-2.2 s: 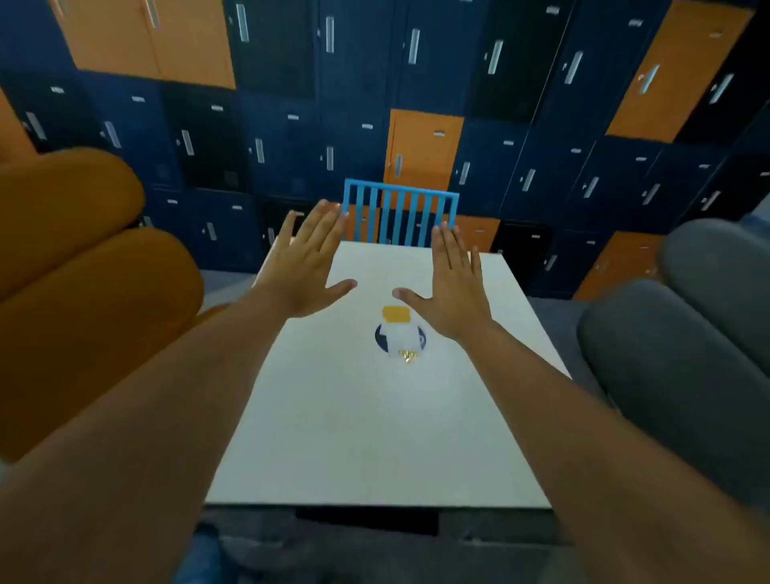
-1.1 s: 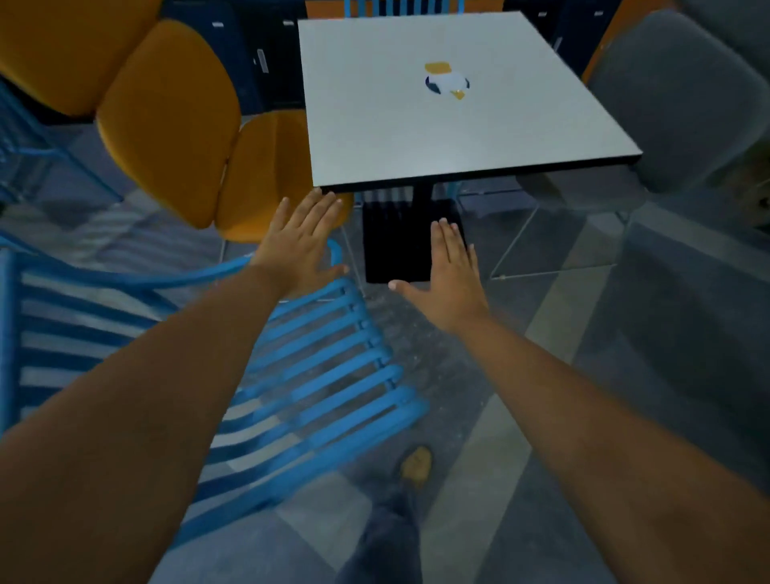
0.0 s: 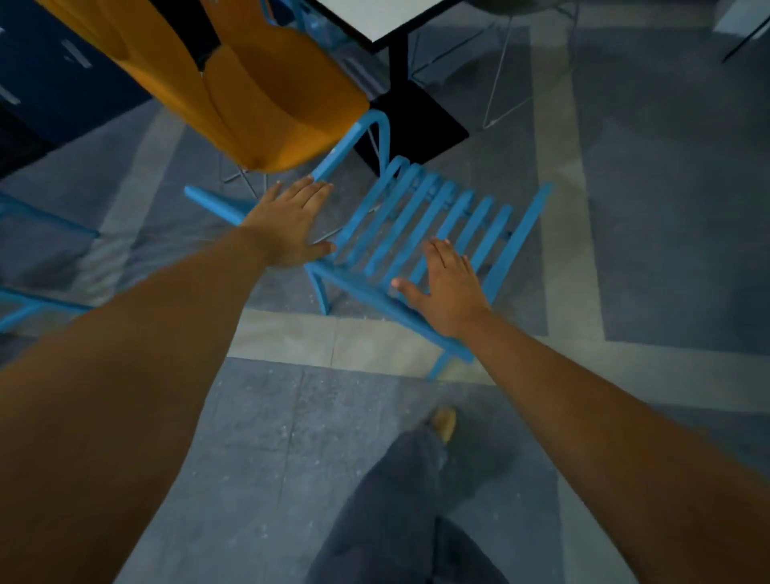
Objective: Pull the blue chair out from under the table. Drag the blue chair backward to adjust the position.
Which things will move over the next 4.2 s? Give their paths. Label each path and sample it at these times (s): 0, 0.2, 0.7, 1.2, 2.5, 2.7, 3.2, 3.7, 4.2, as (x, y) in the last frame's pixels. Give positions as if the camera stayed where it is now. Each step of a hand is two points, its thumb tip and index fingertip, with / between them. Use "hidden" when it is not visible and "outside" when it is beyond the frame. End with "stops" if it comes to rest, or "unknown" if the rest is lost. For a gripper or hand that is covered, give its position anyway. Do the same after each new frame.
blue slatted armchair: (391, 259) (391, 259) (382, 242) (382, 243) (553, 249) (588, 251) (661, 241) (738, 231) (759, 230)
left hand: (335, 243)/(327, 181) (302, 271)/(299, 214) (264, 245)/(294, 229) (271, 237)/(295, 233) (537, 290)/(541, 281) (597, 299)/(597, 291) (741, 293)/(723, 281) outside outside
right hand: (396, 279)/(428, 239) (362, 309)/(399, 268) (394, 305)/(400, 281) (403, 309)/(403, 294) (728, 282)/(704, 274) outside/(764, 268) outside outside outside

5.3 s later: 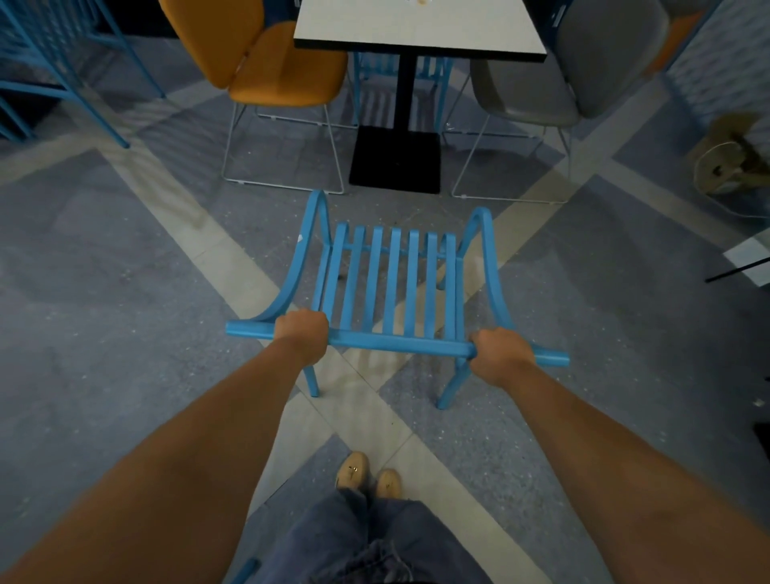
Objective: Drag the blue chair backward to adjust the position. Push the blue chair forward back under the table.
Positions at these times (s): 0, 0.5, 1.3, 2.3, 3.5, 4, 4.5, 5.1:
blue slatted armchair: (391, 297) (390, 273) (400, 201) (396, 127) (411, 107) (407, 98) stops
left hand: (310, 336)/(312, 331) (315, 307)/(317, 303) (334, 224)/(334, 225) (344, 149)/(343, 152) (363, 128)/(362, 130) (358, 117)/(358, 121) (352, 120)/(355, 122) (340, 120)/(343, 124)
right hand: (477, 357)/(476, 353) (474, 330)/(475, 326) (473, 241)/(472, 239) (458, 163)/(459, 164) (475, 138)/(476, 141) (467, 130)/(468, 132) (474, 133)/(471, 130) (492, 130)/(486, 131)

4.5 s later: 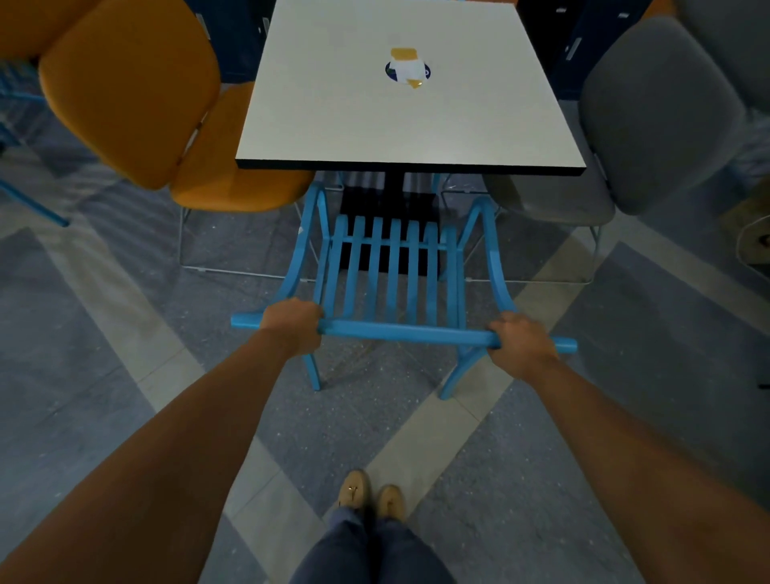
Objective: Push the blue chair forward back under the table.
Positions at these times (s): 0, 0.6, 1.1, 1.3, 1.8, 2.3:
left hand: (309, 331)/(316, 321) (292, 328)/(300, 322) (287, 328)/(296, 323) (288, 329)/(296, 325) (321, 336)/(322, 325) (359, 337)/(368, 326)
right hand: (495, 348)/(489, 332) (523, 346)/(513, 334) (521, 347)/(511, 337) (522, 347)/(511, 337) (486, 350)/(485, 340) (444, 343)/(436, 333)

